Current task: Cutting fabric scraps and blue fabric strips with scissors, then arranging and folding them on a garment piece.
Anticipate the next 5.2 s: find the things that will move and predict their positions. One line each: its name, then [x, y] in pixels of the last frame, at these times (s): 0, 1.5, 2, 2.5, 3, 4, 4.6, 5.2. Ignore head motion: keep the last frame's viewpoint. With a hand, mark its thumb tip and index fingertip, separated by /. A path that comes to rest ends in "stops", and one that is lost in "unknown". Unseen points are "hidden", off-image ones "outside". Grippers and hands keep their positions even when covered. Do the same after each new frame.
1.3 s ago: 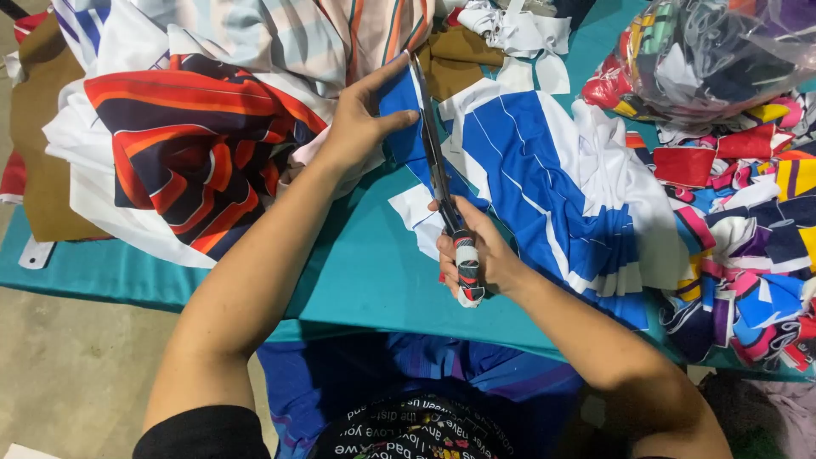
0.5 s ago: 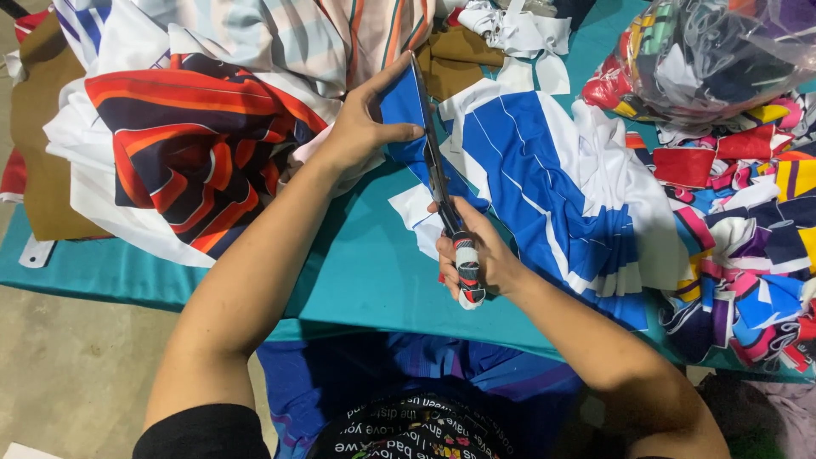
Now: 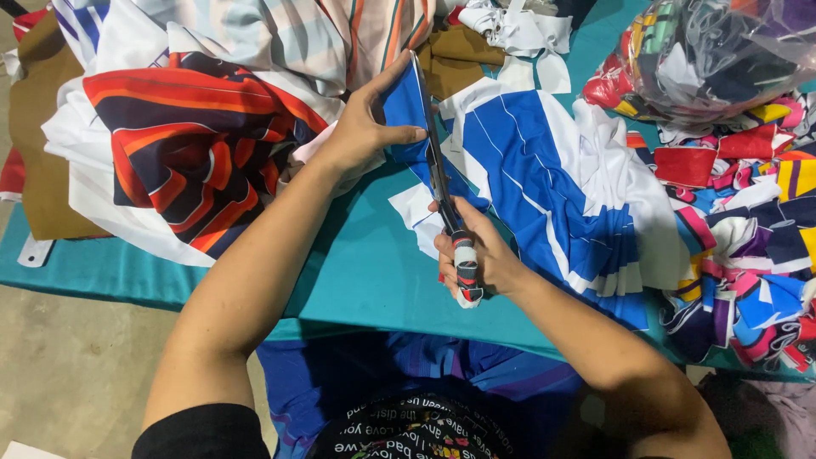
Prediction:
large scissors with cloth-wrapped handles: [441, 189] [440, 189] [442, 189] [442, 189] [442, 191] [441, 188] [531, 141] [584, 144]
blue fabric strip with white edge: [407, 117] [399, 113] [405, 116] [408, 116] [409, 117] [402, 114] [415, 149] [418, 151]
left hand: [424, 139]/[410, 51] [405, 122]/[398, 48] [413, 139]/[410, 58] [420, 144]/[412, 58] [424, 143]/[409, 57] [412, 124]/[408, 57] [405, 129]/[438, 124] [405, 133]/[434, 119]
right hand: [440, 255]/[432, 208] [442, 239]/[427, 212] [438, 240]/[429, 208] [435, 242]/[431, 209] [438, 259]/[430, 210] [437, 243]/[428, 209] [486, 191]/[514, 149] [596, 198]/[612, 161]

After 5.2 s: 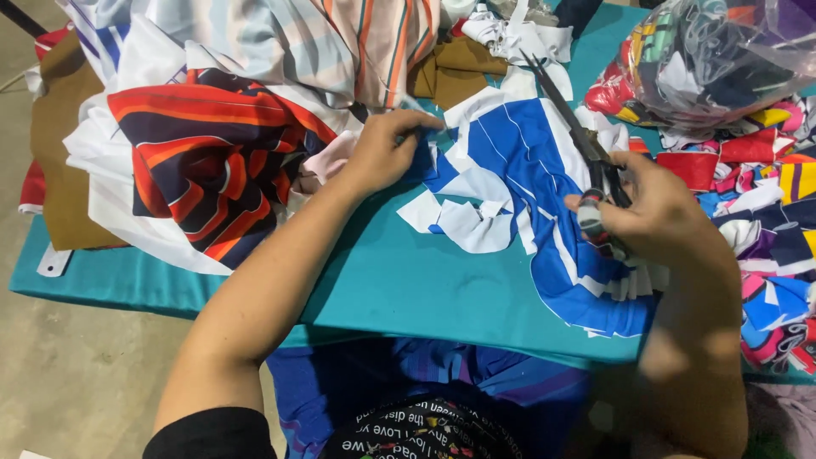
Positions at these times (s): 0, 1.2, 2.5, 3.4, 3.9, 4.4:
large scissors with cloth-wrapped handles: [587, 147] [550, 144] [521, 115] [509, 116] [520, 111] [509, 129]
blue fabric strip with white edge: [423, 156] [433, 166] [452, 161] [458, 164] [432, 153] [439, 184]
large blue and white fabric piece: [555, 204] [563, 215] [609, 230] stops
left hand: [411, 138]/[439, 125] [427, 154]/[444, 142] [441, 149]/[464, 140] [442, 163]/[471, 164] [416, 134]/[449, 141] [433, 173]/[456, 176]
right hand: [599, 199]/[614, 163] [558, 197]/[573, 149] [488, 163]/[523, 112] [473, 174]/[515, 122] [486, 163]/[525, 117] [512, 177]/[494, 140]

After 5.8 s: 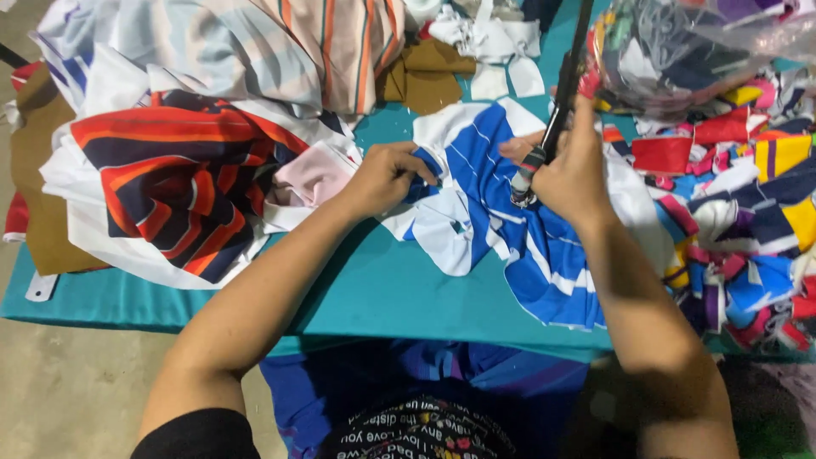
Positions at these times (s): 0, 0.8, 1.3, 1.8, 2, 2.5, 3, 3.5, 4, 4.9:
large scissors with cloth-wrapped handles: [565, 96] [535, 99] [526, 111] [509, 115] [519, 125] [503, 152] [481, 164] [477, 170] [469, 171] [459, 131]
blue fabric strip with white edge: [423, 176] [437, 148] [444, 132] [473, 173] [437, 148] [422, 130] [414, 103] [408, 100] [415, 106] [416, 107]
left hand: [412, 171]/[434, 184] [568, 170]/[586, 169] [439, 114]/[470, 110] [478, 129]/[509, 123] [441, 101]/[465, 87] [426, 95]/[433, 67] [412, 85]/[400, 43] [412, 82]/[392, 34] [424, 97]/[410, 42] [414, 89]/[407, 40]
right hand: [513, 142]/[558, 84] [533, 137]/[520, 118] [532, 146]/[508, 112] [531, 171]/[508, 122] [547, 165]/[508, 142] [537, 167]/[491, 165] [520, 189]/[470, 178] [514, 192]/[469, 181] [498, 191]/[456, 179] [474, 148]/[448, 150]

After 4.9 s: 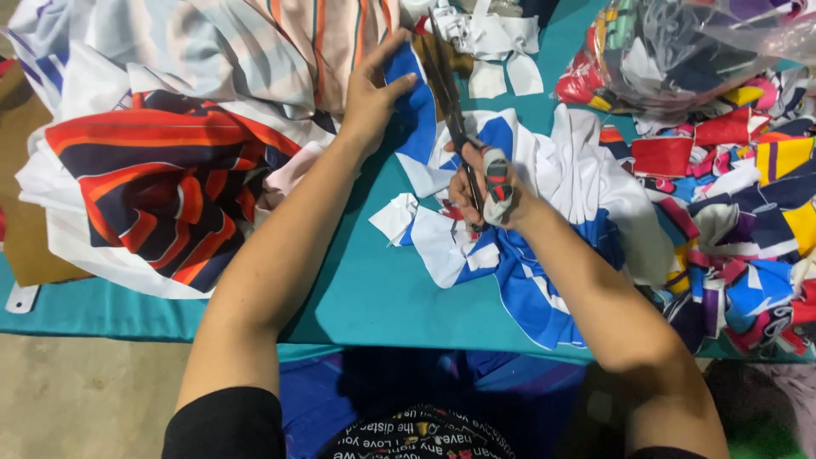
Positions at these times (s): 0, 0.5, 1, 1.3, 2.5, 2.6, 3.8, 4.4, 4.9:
large scissors with cloth-wrapped handles: [458, 130] [450, 134] [447, 139] [443, 136] [450, 137] [451, 137] [444, 141] stops
left hand: [411, 86]/[404, 35] [412, 79]/[408, 34] [414, 83]/[397, 29] [415, 87]/[398, 32] [409, 76]/[395, 47] [406, 80]/[395, 67] [415, 95]/[400, 42] [417, 101]/[398, 39] [418, 103]/[400, 42]
right hand: [473, 147]/[446, 149] [460, 159]/[437, 155] [461, 167]/[434, 159] [454, 168]/[436, 160] [457, 163]/[437, 157] [462, 161]/[439, 159] [453, 170]/[434, 165] [452, 176]/[435, 162] [441, 176]/[429, 164]

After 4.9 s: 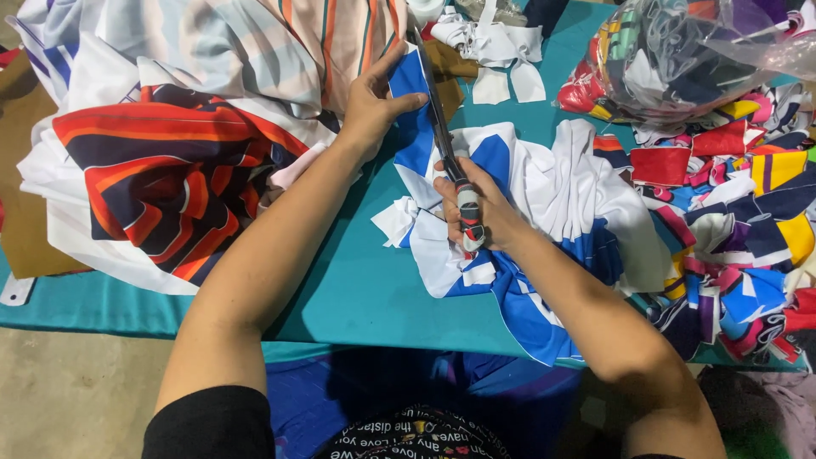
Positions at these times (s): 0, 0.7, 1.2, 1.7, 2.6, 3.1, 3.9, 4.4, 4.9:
large scissors with cloth-wrapped handles: [444, 143] [442, 144] [441, 147] [440, 145] [451, 153] [454, 143] [459, 141] [475, 131] [473, 132]
blue fabric strip with white edge: [412, 115] [409, 114] [409, 117] [408, 113] [414, 120] [415, 129] [420, 149] [417, 124] [416, 131]
left hand: [421, 105]/[405, 45] [417, 94]/[401, 43] [409, 84]/[404, 51] [406, 83]/[389, 33] [410, 92]/[394, 68] [407, 93]/[402, 72] [421, 117]/[420, 112] [425, 101]/[406, 77] [417, 105]/[425, 94]
right hand: [442, 178]/[430, 166] [440, 185]/[432, 165] [446, 183]/[432, 170] [447, 186]/[432, 170] [468, 163]/[438, 165] [471, 160]/[443, 160] [475, 158]/[446, 157] [479, 159]/[465, 156] [479, 159]/[463, 154]

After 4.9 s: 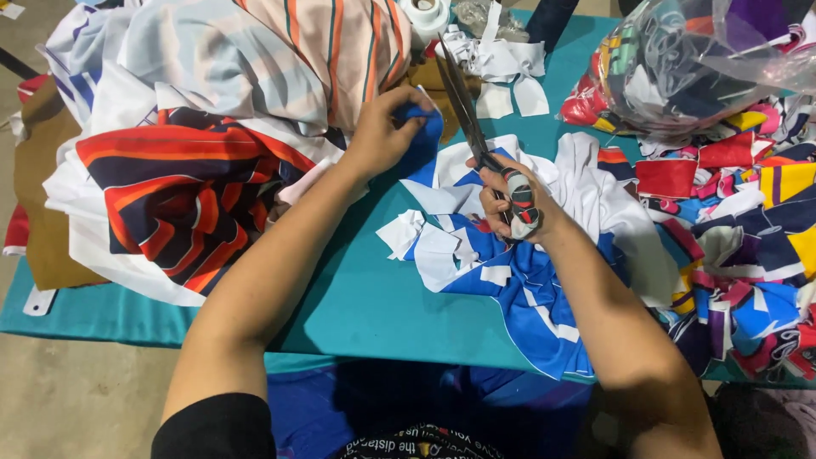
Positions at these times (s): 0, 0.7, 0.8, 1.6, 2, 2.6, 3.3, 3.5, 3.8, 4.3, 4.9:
large scissors with cloth-wrapped handles: [477, 143] [473, 157] [473, 157] [463, 171] stops
blue fabric strip with white edge: [421, 143] [421, 146] [418, 146] [411, 133] [411, 132] [425, 125] [424, 128] [426, 124] stops
left hand: [422, 118]/[429, 107] [401, 116]/[421, 113] [397, 112]/[420, 107] [410, 109]/[411, 70] [413, 114]/[403, 62] [435, 130]/[420, 63] [437, 130]/[420, 61] [440, 132]/[422, 64] stops
right hand: [483, 170]/[467, 165] [489, 170]/[460, 174] [490, 169]/[460, 173] [483, 198]/[454, 192] [475, 208]/[451, 197] [467, 206]/[449, 194] [459, 210]/[447, 192] stops

